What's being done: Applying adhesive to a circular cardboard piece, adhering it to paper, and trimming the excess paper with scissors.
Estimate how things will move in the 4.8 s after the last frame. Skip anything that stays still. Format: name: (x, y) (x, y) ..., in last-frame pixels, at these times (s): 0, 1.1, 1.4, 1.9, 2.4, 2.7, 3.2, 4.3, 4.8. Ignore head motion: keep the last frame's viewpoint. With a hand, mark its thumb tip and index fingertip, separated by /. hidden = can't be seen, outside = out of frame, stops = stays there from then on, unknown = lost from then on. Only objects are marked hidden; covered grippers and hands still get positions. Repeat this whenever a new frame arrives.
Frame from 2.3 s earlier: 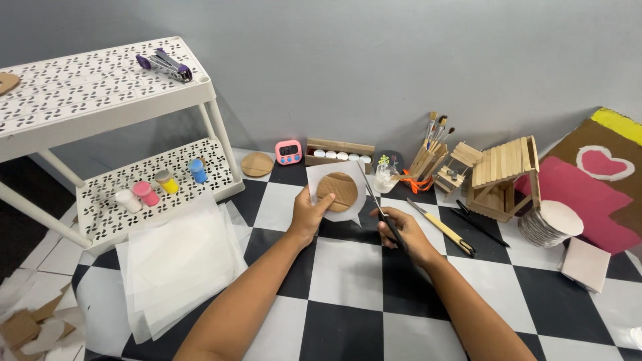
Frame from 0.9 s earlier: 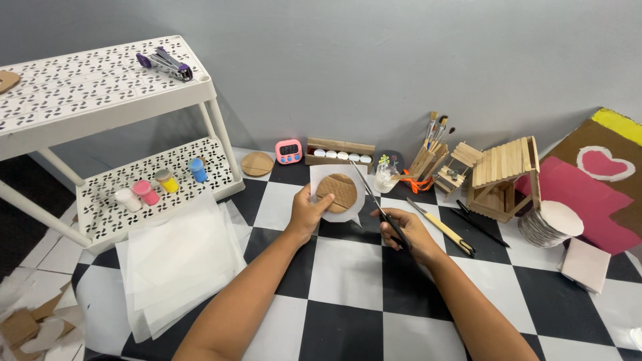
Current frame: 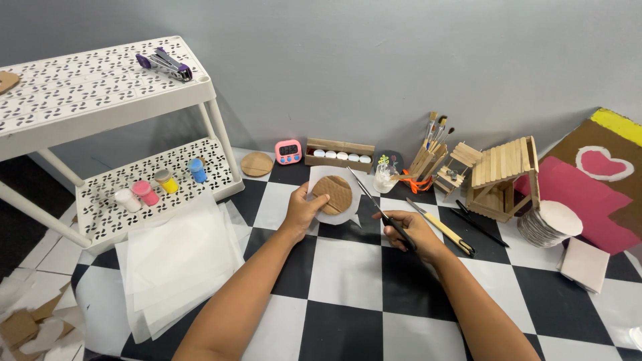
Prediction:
cardboard circle glued to white paper: (333, 195) (338, 205) (349, 215) (339, 199) (329, 193) stops
left hand: (330, 198)/(326, 185) (335, 208)/(334, 192) (345, 218)/(343, 200) (336, 198)/(332, 183) (329, 188)/(320, 178) stops

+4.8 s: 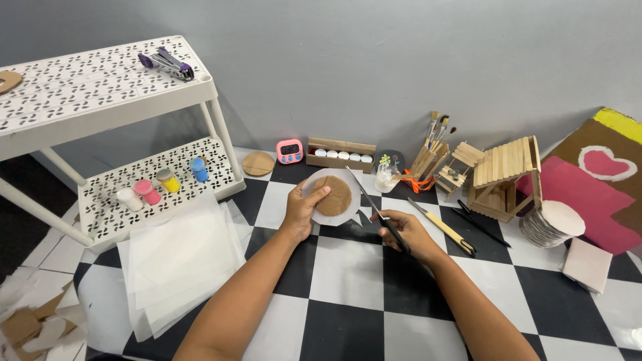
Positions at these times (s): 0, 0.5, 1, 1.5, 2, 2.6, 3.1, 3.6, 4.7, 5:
cardboard circle glued to white paper: (332, 196) (335, 201) (334, 201) (331, 203) (304, 198) (295, 199) stops
black-handled scissors: (379, 215) (380, 214) (380, 215) (382, 217) (392, 215) (395, 214) (386, 220) stops
small white paper scraps: (363, 216) (363, 216) (363, 216) (363, 216) (363, 216) (363, 216) (354, 210) (339, 229) (222, 297) (209, 293)
left hand: (331, 188)/(324, 177) (335, 193)/(330, 182) (334, 194)/(330, 182) (332, 197)/(328, 184) (303, 194)/(300, 177) (346, 219)/(348, 203) (351, 227)/(349, 204) (351, 247)/(342, 210) (258, 319)/(248, 264) (222, 302)/(225, 251)
right hand: (374, 232)/(371, 218) (376, 232)/(374, 219) (376, 233)/(373, 219) (379, 236)/(376, 224) (400, 237)/(401, 214) (408, 227)/(407, 214) (394, 222)/(395, 209) (338, 239)/(344, 212) (248, 305)/(249, 265) (248, 312)/(240, 278)

